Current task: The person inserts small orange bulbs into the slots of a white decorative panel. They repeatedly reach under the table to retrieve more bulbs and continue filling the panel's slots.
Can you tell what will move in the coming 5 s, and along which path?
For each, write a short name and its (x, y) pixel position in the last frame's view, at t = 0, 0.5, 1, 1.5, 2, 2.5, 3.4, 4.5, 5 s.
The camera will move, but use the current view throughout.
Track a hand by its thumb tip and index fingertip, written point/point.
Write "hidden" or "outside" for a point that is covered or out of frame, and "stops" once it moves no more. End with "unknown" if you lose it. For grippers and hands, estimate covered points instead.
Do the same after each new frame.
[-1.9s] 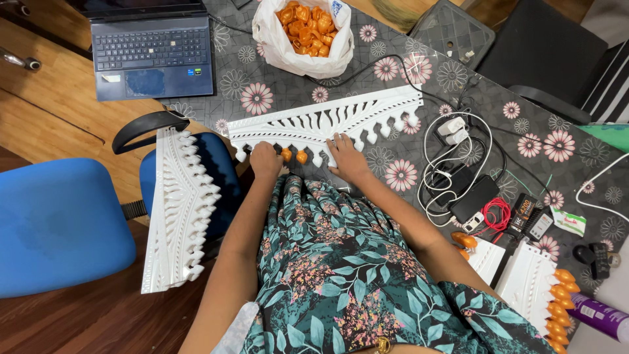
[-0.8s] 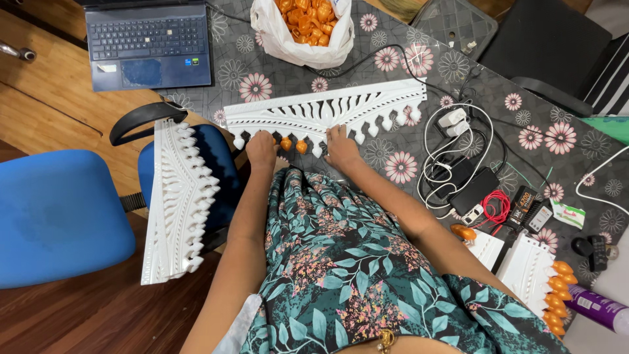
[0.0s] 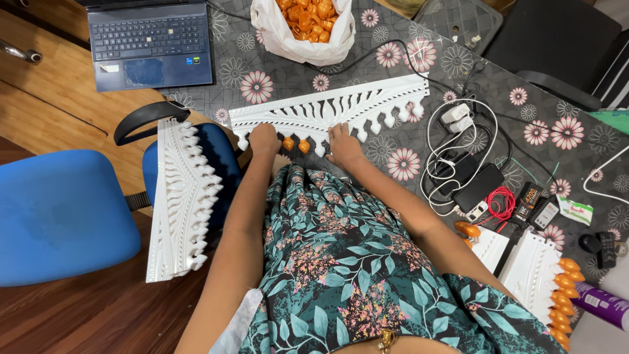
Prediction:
handful of orange bulbs: hidden hidden hidden (348, 135) hidden hidden hidden (349, 154) (337, 149)
left hand: (276, 139)/(272, 135) (282, 144)/(265, 140) (279, 144)/(272, 141) (340, 129)/(334, 125) (295, 147)/(281, 149) (290, 143)/(283, 141) (291, 143)/(282, 140) (307, 144)/(296, 140) (305, 147)/(293, 142)
right hand: (328, 157)/(332, 127) (327, 158)/(332, 128) (327, 155)/(332, 129) (350, 121)/(339, 131) (339, 139)/(336, 137) (333, 156)/(326, 139) (321, 165)/(323, 137) (341, 141)/(335, 142) (334, 153)/(327, 127)

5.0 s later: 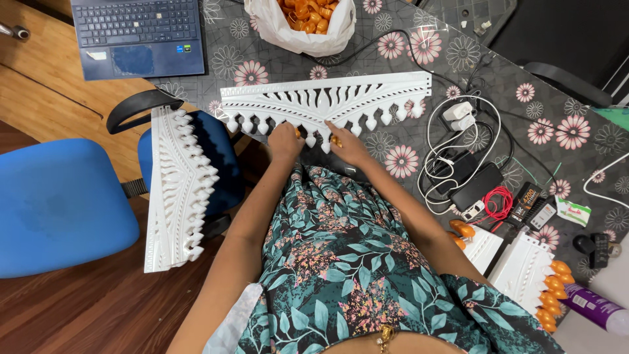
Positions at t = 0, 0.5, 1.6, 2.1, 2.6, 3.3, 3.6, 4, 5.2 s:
white decorative panel: (325, 103) (325, 103) (325, 103) (325, 103) (325, 103) (325, 103) (327, 111) (328, 109) (283, 136)
handful of orange bulbs: (335, 141) (331, 147) (342, 136) (338, 139) (331, 144) (331, 93) (325, 32) hidden hidden
small orange bulb: (298, 134) (299, 137) hidden (303, 133) (310, 140) hidden hidden hidden hidden
left hand: (302, 138)/(291, 133) (306, 140)/(291, 132) (321, 137)/(319, 126) (306, 138)/(304, 125) (314, 149)/(314, 134) (292, 104)/(293, 96) (252, 120)/(242, 112) (253, 123)/(233, 123) (226, 199)/(234, 191)
right hand: (332, 145)/(326, 118) (332, 146)/(322, 123) (341, 124)/(334, 124) (335, 129)/(330, 128) (330, 132)/(324, 134) (345, 77)/(324, 76) (350, 15)/(333, 15) (364, 88)/(348, 91) (328, 139)/(326, 138)

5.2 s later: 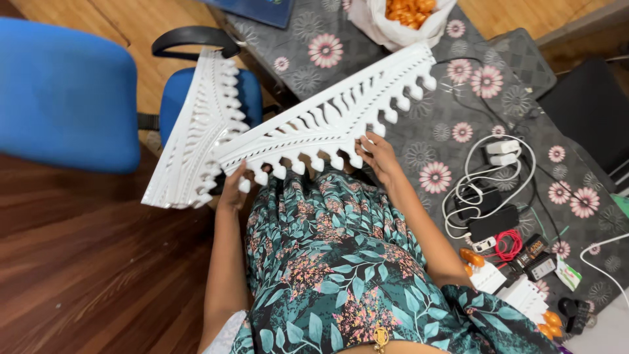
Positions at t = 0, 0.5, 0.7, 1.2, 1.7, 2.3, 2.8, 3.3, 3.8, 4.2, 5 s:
white decorative panel: (329, 118) (207, 159) (178, 153) (195, 130) (195, 129) (193, 132) (189, 130) (192, 123) stops
white decorative panel with orange bulbs: (526, 303) (526, 303) (526, 303) (526, 303) (526, 303) (526, 303) (526, 303) (526, 303) (526, 303) (453, 352) outside
left hand: (244, 162)/(252, 159) (176, 242)/(179, 230) (174, 221)/(176, 211) (186, 175)/(189, 168) (198, 178)/(201, 175) (193, 188)/(206, 199) (196, 184)/(180, 190) (342, 187)/(332, 183) (398, 268)/(399, 265) (418, 299)/(428, 284) (463, 318)/(455, 318)
right hand: (362, 139)/(359, 138) (253, 147)/(254, 146) (239, 138)/(248, 133) (324, 179)/(321, 180) (333, 192)/(330, 194) (351, 186)/(349, 186) (405, 218)/(400, 214) (458, 271)/(456, 269) outside outside outside

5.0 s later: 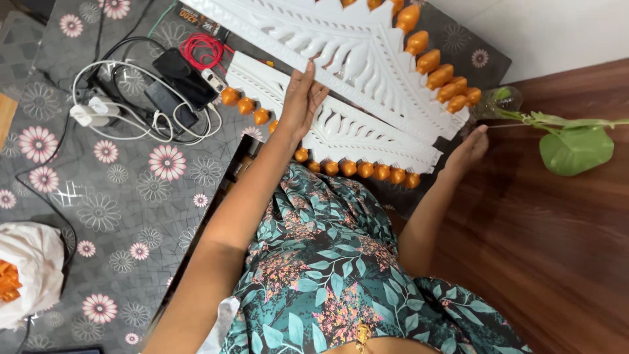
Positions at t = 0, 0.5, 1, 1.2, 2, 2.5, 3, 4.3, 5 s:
white decorative panel with orange bulbs: (344, 54) (186, 140) (154, 255) (185, 256) (142, 201) (164, 216) (129, 242) stops
small orange bulb: hidden hidden hidden (113, 169) (125, 110) (148, 138) (110, 178) stops
small orange bulb: hidden hidden hidden (141, 167) (150, 108) (171, 134) (138, 163) stops
small orange bulb: hidden hidden hidden (156, 175) (159, 124) (178, 148) (145, 177) stops
left hand: (308, 62)/(316, 62) (80, 147)/(93, 105) (102, 256)/(101, 263) (144, 230)/(126, 239) (153, 193)/(120, 193) (203, 247)/(177, 240) outside outside (213, 282)/(239, 257)
right hand: (484, 125)/(479, 124) (301, 92)/(290, 63) (205, 208)/(194, 207) (220, 213)/(213, 210) (202, 195)/(180, 188) (186, 178)/(189, 174) (111, 208)/(94, 212) (160, 321)/(194, 284) (166, 180)/(168, 181)

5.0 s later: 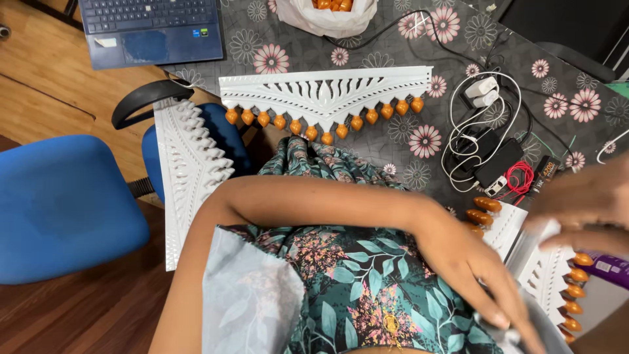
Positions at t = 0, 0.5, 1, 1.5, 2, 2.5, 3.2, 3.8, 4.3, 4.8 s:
small orange bulb: (417, 104) (417, 104) (417, 104) (418, 102) (419, 100) (417, 99) (417, 109) (349, 103) hidden hidden
left hand: (496, 327)/outside (382, 196)/(383, 184) (343, 14)/outside (300, 133)/(298, 92) (292, 129)/(307, 94) (290, 133)/(307, 94) (291, 139)/(307, 92) (329, 89)/(341, 101) (307, 121)/(294, 86) (298, 141)/(299, 94)
right hand: (533, 249)/(502, 226) (286, 335)/(245, 338) (258, 259)/(249, 266) (409, 103)/(425, 105) (406, 104)/(418, 103) (401, 107)/(415, 102) (407, 115)/(416, 107) (377, 89)/(387, 76) (399, 103)/(412, 94) (404, 104)/(421, 85)

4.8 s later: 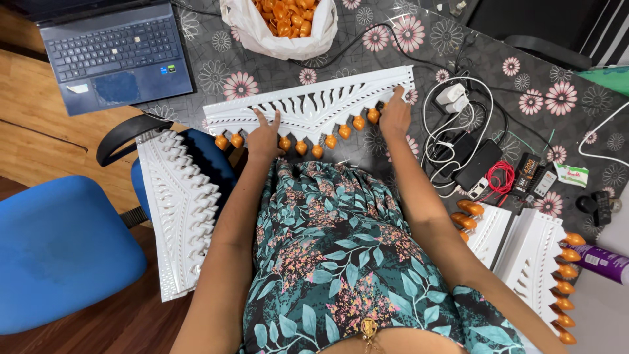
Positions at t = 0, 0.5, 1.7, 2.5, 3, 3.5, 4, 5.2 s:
small orange bulb: (374, 115) (374, 115) (374, 115) hidden hidden hidden (381, 119) (353, 127)
left hand: (282, 156)/(278, 110) (284, 149)/(283, 107) (325, 139)/(326, 131) (276, 144)/(279, 124) (278, 145)/(278, 125) (277, 141)/(274, 123) (280, 140)/(276, 131) (360, 116)/(359, 106)
right hand: (384, 110)/(398, 90) (387, 114)/(403, 100) (334, 135)/(334, 122) (374, 106)/(382, 103) (373, 107)/(384, 101) (369, 113)/(387, 99) (369, 113)/(383, 105) (355, 87)/(331, 90)

